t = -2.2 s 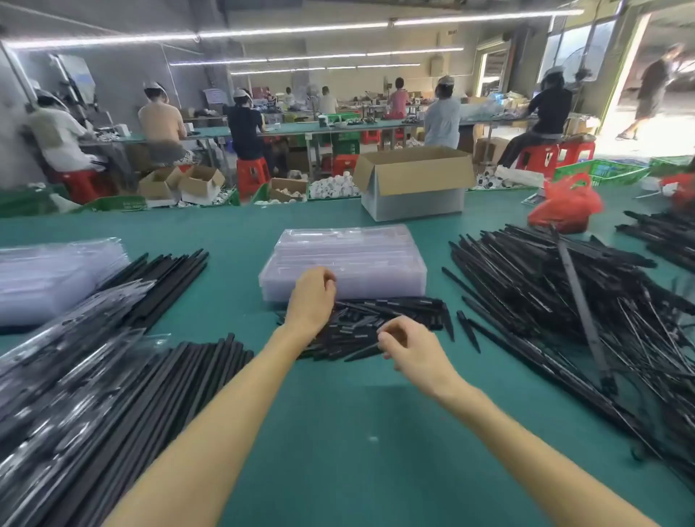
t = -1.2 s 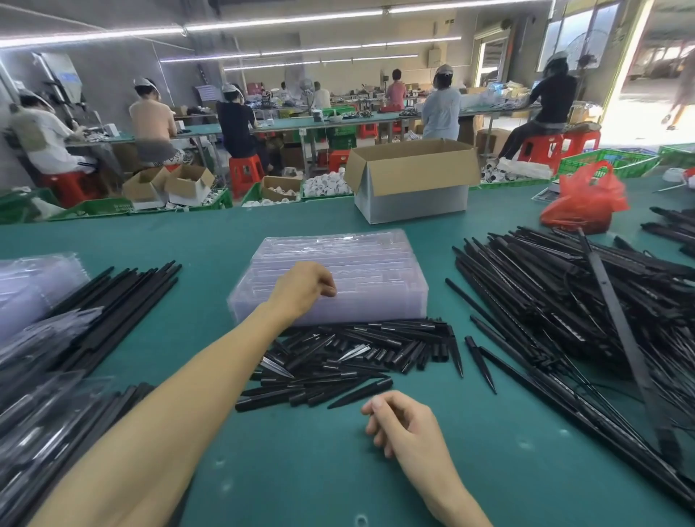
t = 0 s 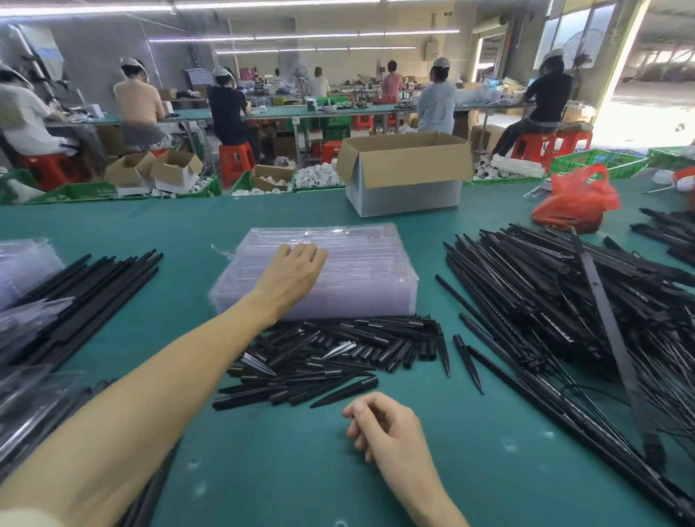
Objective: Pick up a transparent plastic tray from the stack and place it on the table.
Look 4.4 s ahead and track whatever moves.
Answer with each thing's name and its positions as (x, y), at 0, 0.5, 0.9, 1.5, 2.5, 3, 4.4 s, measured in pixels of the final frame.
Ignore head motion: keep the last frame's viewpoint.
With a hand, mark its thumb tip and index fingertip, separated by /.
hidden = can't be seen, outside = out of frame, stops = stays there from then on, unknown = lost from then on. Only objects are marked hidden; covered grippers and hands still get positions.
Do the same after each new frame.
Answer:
transparent plastic tray: (317, 256) (316, 256) (318, 253) (320, 228) (316, 247) (313, 234) outside
left hand: (300, 260)/(315, 258) (317, 256)/(318, 257) (305, 244)/(313, 253) (312, 217)/(314, 226) (318, 234)/(318, 241) (317, 235)/(319, 238) outside
right hand: (355, 405)/(344, 420) (353, 404)/(343, 418) (355, 405)/(344, 420) (356, 405)/(346, 417) (346, 312)/(351, 283) (337, 311)/(351, 284) outside

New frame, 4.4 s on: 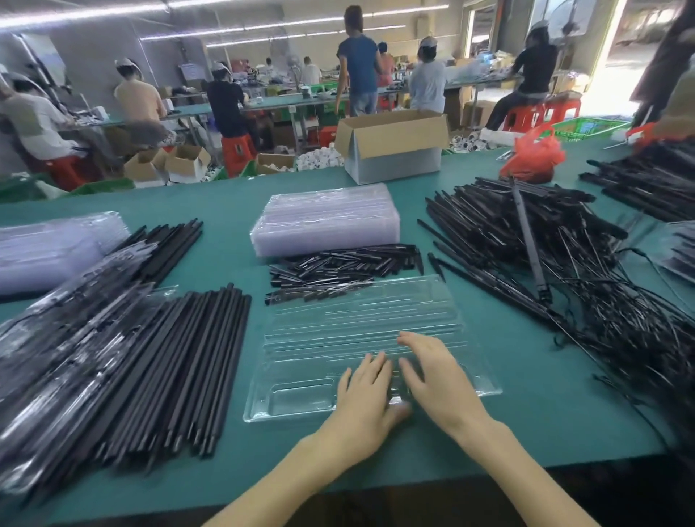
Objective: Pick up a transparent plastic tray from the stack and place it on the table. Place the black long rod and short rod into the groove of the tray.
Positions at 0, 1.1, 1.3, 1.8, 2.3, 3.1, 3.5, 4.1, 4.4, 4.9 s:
transparent plastic tray: (364, 346) (353, 348) (353, 347) (349, 348) (356, 346) (365, 343) stops
long black rod: hidden hidden hidden hidden hidden (232, 379) (241, 337) (342, 324) (360, 323) (364, 344)
black rod with cable: (529, 239) (528, 236) (528, 238) (496, 208) (485, 235) (505, 256) stops
left hand: (404, 393)/(390, 351) (363, 340)/(352, 309) (361, 339)/(352, 309) (361, 339)/(352, 309) (357, 337)/(352, 306) (231, 336)/(229, 322) (236, 301)/(223, 301) (310, 312)/(314, 318) (291, 320)/(288, 321) (300, 357)/(298, 351)
right hand: (402, 357)/(395, 336) (522, 278)/(533, 259) (531, 279)/(544, 262) (495, 219)/(502, 207) (489, 236)/(485, 225) (488, 294)/(492, 277) (436, 339)/(428, 323) (400, 334)/(396, 328) (430, 326)/(424, 321) (436, 343)/(427, 334)

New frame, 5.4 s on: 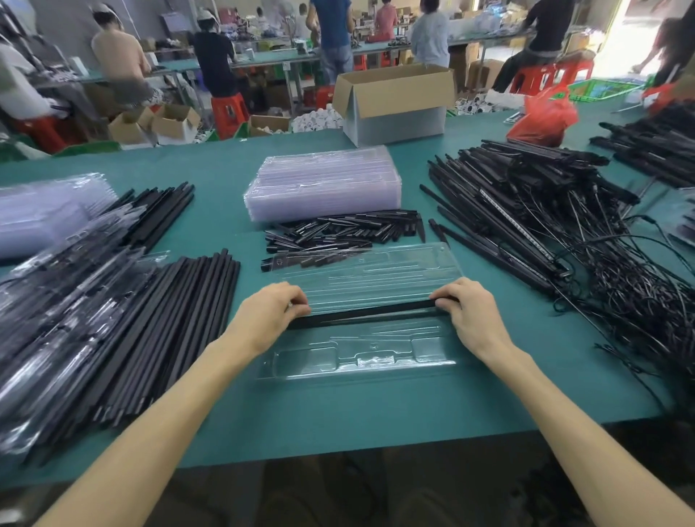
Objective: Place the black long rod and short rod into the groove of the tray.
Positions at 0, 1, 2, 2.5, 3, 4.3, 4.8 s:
black rod with cable: (516, 224) (516, 224) (516, 224) (523, 222) (513, 219) (484, 235) (463, 245)
left hand: (309, 306)/(305, 306) (311, 315)/(306, 309) (338, 309)/(336, 306) (336, 309)/(332, 310) (339, 302)/(336, 304) (362, 307)/(364, 298) (351, 311)/(355, 302)
right hand: (441, 299)/(432, 298) (442, 296)/(439, 290) (447, 298)/(443, 300) (519, 239)/(537, 225) (515, 223)/(531, 233) (490, 265)/(473, 233) (440, 240)/(437, 231)

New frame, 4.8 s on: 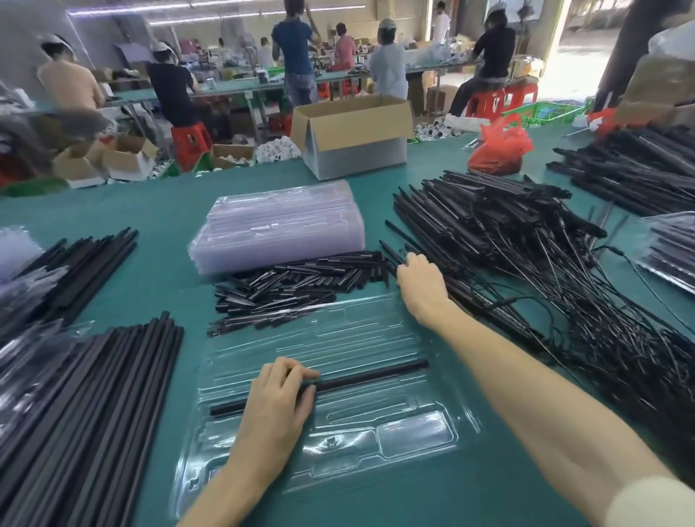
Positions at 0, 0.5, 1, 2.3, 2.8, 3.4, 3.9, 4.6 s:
short pointed black rod: (393, 268) (400, 275) (368, 393) (359, 403) (363, 417) (367, 417) (378, 412) (389, 408)
black rod with cable: (437, 291) (445, 297) (445, 297) (445, 297) (445, 297) (445, 297) (446, 297) (465, 294)
left hand: (314, 389)/(318, 377) (316, 381)/(320, 372) (357, 388)/(359, 380) (331, 376)/(345, 376) (346, 413)/(345, 412) (348, 407)/(343, 408) (363, 413)/(361, 401) (369, 404)/(386, 387)
right hand: (411, 286)/(407, 275) (413, 280)/(411, 274) (389, 393)/(383, 385) (374, 397)/(365, 386) (387, 400)/(379, 395) (387, 404)/(385, 403) (451, 318)/(467, 301) (472, 287)/(475, 309)

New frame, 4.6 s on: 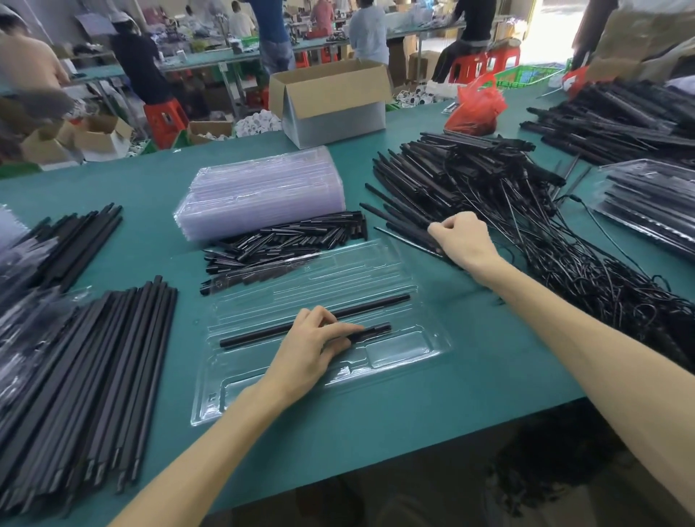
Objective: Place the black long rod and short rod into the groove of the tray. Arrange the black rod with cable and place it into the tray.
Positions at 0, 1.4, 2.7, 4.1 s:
black rod with cable: (434, 241) (252, 232) (298, 263) (324, 272)
left hand: (349, 338)/(364, 323) (275, 223)/(280, 224) (323, 268)/(314, 277) (359, 270)/(354, 271)
right hand: (438, 231)/(441, 251) (406, 294)/(414, 318) (343, 289)/(351, 328) (406, 387)/(407, 422)

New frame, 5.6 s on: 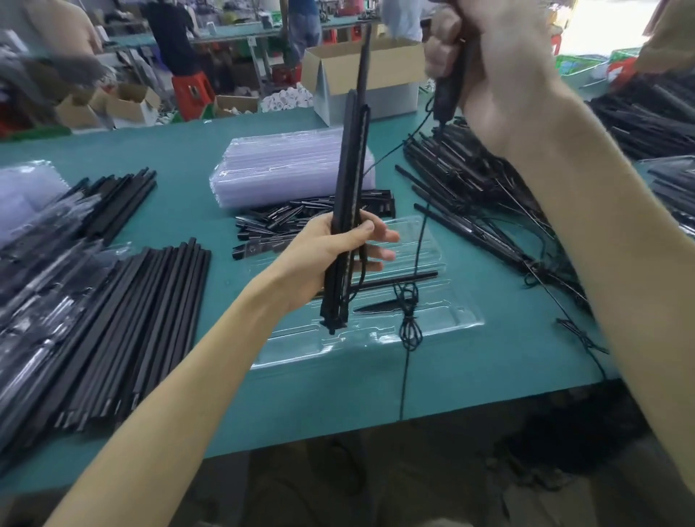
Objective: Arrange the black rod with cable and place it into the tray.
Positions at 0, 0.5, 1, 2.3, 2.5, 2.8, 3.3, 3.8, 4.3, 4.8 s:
black rod with cable: (347, 201) (324, 267) (330, 279) (345, 272) (348, 285) (347, 301) (346, 295) (347, 293) (345, 297) (346, 301)
left hand: (373, 228)/(383, 232) (323, 283)/(311, 284) (334, 301)/(319, 283) (339, 279)/(333, 281) (341, 294)/(330, 301) (344, 309)/(344, 301) (344, 302)/(342, 292) (346, 297)/(345, 286) (347, 301)/(348, 289) (348, 302)/(352, 288)
right hand: outside/(442, 25) (371, 220)/(375, 242) (377, 244)/(379, 267) (424, 286)/(424, 291) (455, 279)/(447, 282) (454, 270)/(451, 253) (435, 286)/(432, 276) (434, 286)/(431, 269) (433, 288)/(432, 278) (417, 296)/(425, 283)

